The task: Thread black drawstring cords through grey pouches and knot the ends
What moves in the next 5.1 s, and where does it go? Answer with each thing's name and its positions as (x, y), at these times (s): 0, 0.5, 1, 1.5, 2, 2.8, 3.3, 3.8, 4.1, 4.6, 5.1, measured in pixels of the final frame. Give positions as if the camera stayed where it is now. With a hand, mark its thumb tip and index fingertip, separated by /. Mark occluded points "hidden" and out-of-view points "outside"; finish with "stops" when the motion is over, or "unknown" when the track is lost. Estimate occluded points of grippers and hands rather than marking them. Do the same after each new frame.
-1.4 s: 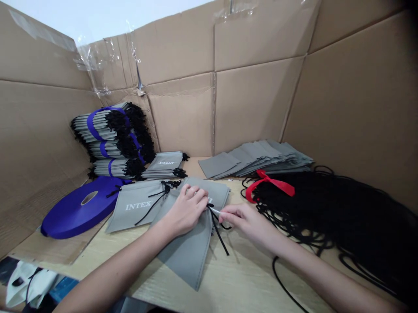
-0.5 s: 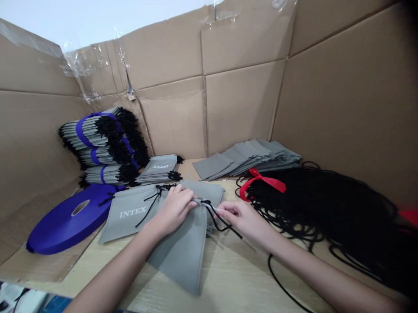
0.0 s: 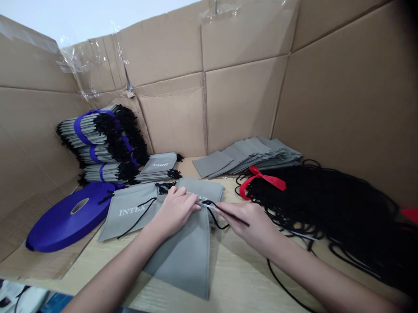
grey fabric pouch: (183, 250) (182, 258) (185, 260) (186, 262) (189, 267) (179, 237) (186, 262) (188, 246) (195, 229) (189, 229) (183, 249)
black drawstring cord: (216, 215) (219, 222) (219, 219) (219, 226) (220, 227) (207, 212) (216, 222) (219, 223) (230, 223) (225, 226) (229, 228)
long metal threading needle: (261, 221) (269, 225) (268, 225) (248, 222) (269, 226) (234, 216) (217, 212) (213, 204) (212, 193) (206, 193) (207, 207)
left hand: (199, 204)/(191, 208) (201, 205)/(194, 212) (202, 206)/(199, 210) (206, 210)/(197, 215) (211, 213)/(202, 218) (190, 198)/(188, 203) (204, 211)/(201, 215) (194, 199)/(192, 199) (168, 188)/(168, 187) (165, 184)/(160, 186) (169, 184)/(167, 190)
right hand: (219, 211)/(215, 214) (218, 213)/(214, 217) (219, 212)/(214, 215) (213, 214)/(217, 229) (218, 216)/(217, 218) unknown

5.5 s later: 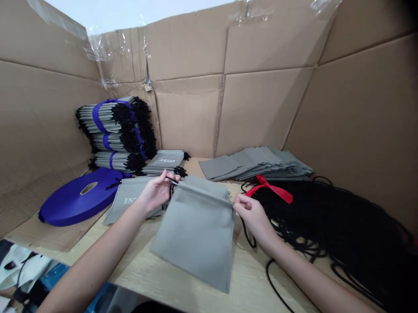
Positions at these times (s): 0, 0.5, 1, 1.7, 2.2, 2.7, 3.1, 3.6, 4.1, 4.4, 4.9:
grey fabric pouch: (197, 234) (201, 228) (201, 227) (204, 230) (203, 237) (208, 213) (212, 217) (217, 223) (214, 229) stops
black drawstring cord: (244, 226) (248, 223) (246, 219) (246, 219) (245, 224) (184, 174) (181, 175) (178, 177) (179, 190) stops
long metal threading needle: (216, 198) (220, 193) (218, 192) (221, 194) (218, 197) (227, 183) (230, 182) (229, 187) (224, 190) stops
left hand: (171, 171)/(171, 184) (168, 170)/(171, 182) (162, 168)/(164, 181) (181, 185)/(183, 181) (178, 185)/(176, 186) (181, 184)/(180, 187) (181, 183)/(178, 187) (149, 166)/(150, 168) (178, 181)/(182, 179) (181, 184)/(185, 183) (182, 184)/(185, 183)
right hand: (235, 206)/(241, 212) (238, 202)/(246, 209) (239, 201)/(247, 208) (237, 200)/(247, 208) (236, 201)/(245, 209) (245, 193)/(254, 203) (249, 192)/(255, 201) (249, 193)/(255, 201) (247, 195)/(253, 203) (245, 197)/(251, 204) (244, 199)/(250, 204)

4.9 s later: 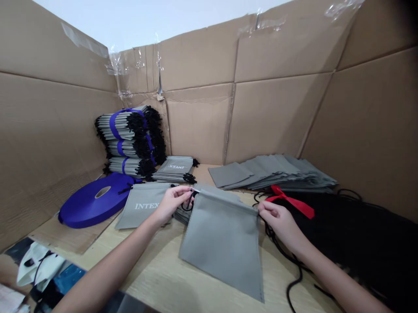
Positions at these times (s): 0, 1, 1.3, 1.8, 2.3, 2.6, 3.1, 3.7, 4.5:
grey fabric pouch: (223, 242) (234, 246) (230, 254) (229, 274) (232, 260) (233, 256) (244, 267) (249, 275) (262, 278)
black drawstring cord: (189, 200) (193, 198) (184, 210) (175, 239) (177, 232) (180, 228) (185, 239) (190, 253) (213, 260)
long metal threading needle: (235, 201) (241, 205) (236, 209) (240, 214) (245, 207) (245, 207) (245, 211) (248, 217) (253, 217)
left hand: (192, 193)/(195, 191) (171, 187)/(172, 189) (186, 187)/(191, 185) (203, 210)/(193, 218) (204, 209)/(198, 216) (201, 208)/(201, 210) (204, 214)/(196, 220) (205, 228)/(193, 234) (214, 224)/(208, 233)
right hand: (258, 212)/(265, 217) (261, 211)/(271, 218) (259, 215)/(266, 221) (257, 212)/(256, 218) (266, 207)/(262, 214) (267, 206)/(262, 211) (267, 207)/(265, 213) (264, 209)/(265, 216) (265, 209)/(269, 217)

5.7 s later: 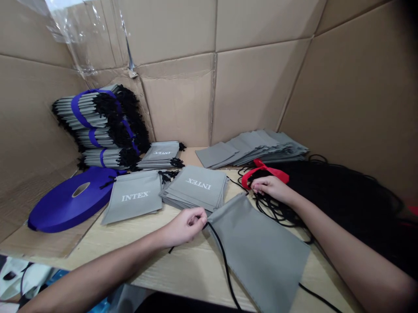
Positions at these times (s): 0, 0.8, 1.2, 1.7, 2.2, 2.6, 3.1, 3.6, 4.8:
grey fabric pouch: (259, 250) (249, 241) (250, 245) (252, 246) (259, 248) (256, 248) (262, 253) (260, 252) (253, 250)
black drawstring cord: (216, 239) (199, 235) (187, 239) (186, 241) (195, 240) (196, 240) (202, 240) (209, 242) (192, 244)
left hand: (211, 218)/(202, 226) (208, 207)/(206, 219) (210, 211)/(212, 217) (211, 213)/(196, 229) (211, 209)/(204, 224) (208, 209)/(201, 220) (212, 213)/(206, 225) (213, 215)/(206, 225) (210, 215)/(215, 223)

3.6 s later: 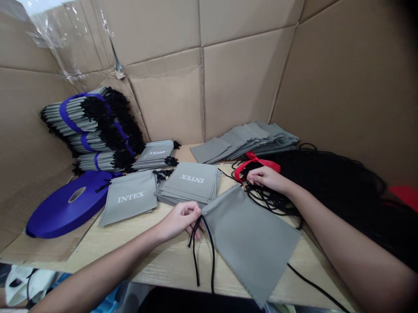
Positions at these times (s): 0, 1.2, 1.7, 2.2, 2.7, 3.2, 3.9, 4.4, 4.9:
grey fabric pouch: (250, 241) (243, 239) (239, 241) (220, 253) (213, 253) (187, 246) (189, 237) (195, 242) (210, 245)
black drawstring cord: (202, 235) (185, 238) (171, 235) (153, 244) (146, 243) (160, 213) (182, 195) (187, 200) (188, 201)
long metal threading needle: (238, 187) (237, 186) (244, 180) (255, 178) (262, 172) (249, 170) (256, 170) stops
left hand: (205, 209)/(199, 219) (202, 209)/(207, 216) (198, 210)/(201, 217) (182, 218)/(182, 232) (168, 218)/(168, 229) (154, 216)/(153, 221) (159, 194)/(149, 204) (162, 203)/(153, 208) (164, 216)/(162, 222)
right hand: (247, 178)/(253, 184) (249, 177)/(255, 182) (260, 172)/(265, 179) (267, 168)/(275, 176) (282, 163)/(288, 170) (277, 163)/(275, 168) (214, 191)/(217, 192) stops

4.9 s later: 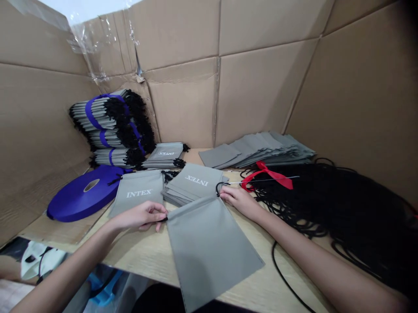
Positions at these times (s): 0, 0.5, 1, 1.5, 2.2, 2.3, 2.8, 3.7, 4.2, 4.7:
grey fabric pouch: (210, 250) (213, 252) (211, 250) (198, 251) (201, 252) (200, 252) (201, 251) (201, 251) (217, 253) (230, 249)
black drawstring cord: (193, 203) (194, 206) (201, 200) (200, 202) (205, 203) (206, 202) (208, 201) (215, 197) (227, 189) (224, 190)
left hand: (169, 215)/(166, 220) (171, 219)/(164, 222) (171, 210)/(161, 212) (160, 211)/(151, 216) (163, 211)/(153, 218) (162, 211)/(153, 218) (162, 211)/(154, 218) (193, 197)/(189, 182) (224, 190)/(221, 201) (223, 190)/(227, 192)
right hand: (220, 195)/(223, 201) (221, 195)/(224, 201) (234, 193)/(234, 198) (234, 192)/(231, 194) (236, 194)/(234, 197) (236, 194)/(234, 196) (233, 199)/(231, 198) (236, 188)/(228, 187) (243, 181)/(236, 182) (225, 200)/(224, 209)

